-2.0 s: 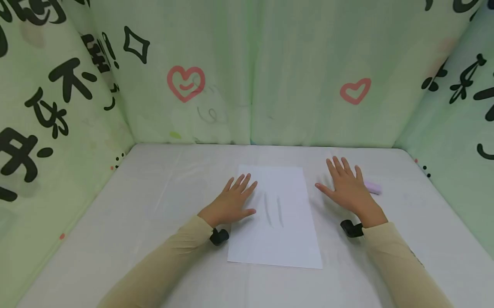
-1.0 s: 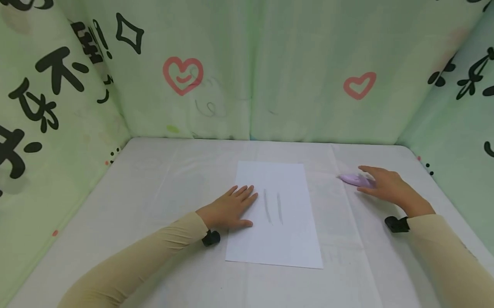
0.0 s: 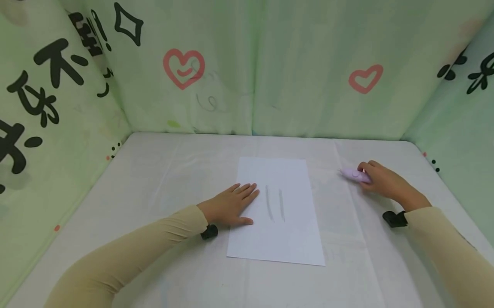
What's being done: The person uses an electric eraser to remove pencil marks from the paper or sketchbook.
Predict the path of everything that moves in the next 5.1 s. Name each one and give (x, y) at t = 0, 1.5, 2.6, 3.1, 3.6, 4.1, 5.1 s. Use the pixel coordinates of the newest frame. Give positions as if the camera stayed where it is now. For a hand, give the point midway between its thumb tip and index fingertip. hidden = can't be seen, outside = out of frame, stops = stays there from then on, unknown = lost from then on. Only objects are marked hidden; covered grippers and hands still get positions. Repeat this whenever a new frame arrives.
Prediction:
lilac electric eraser: (357, 176) (303, 173) (286, 178) stops
right hand: (363, 178) (318, 175) (302, 176) stops

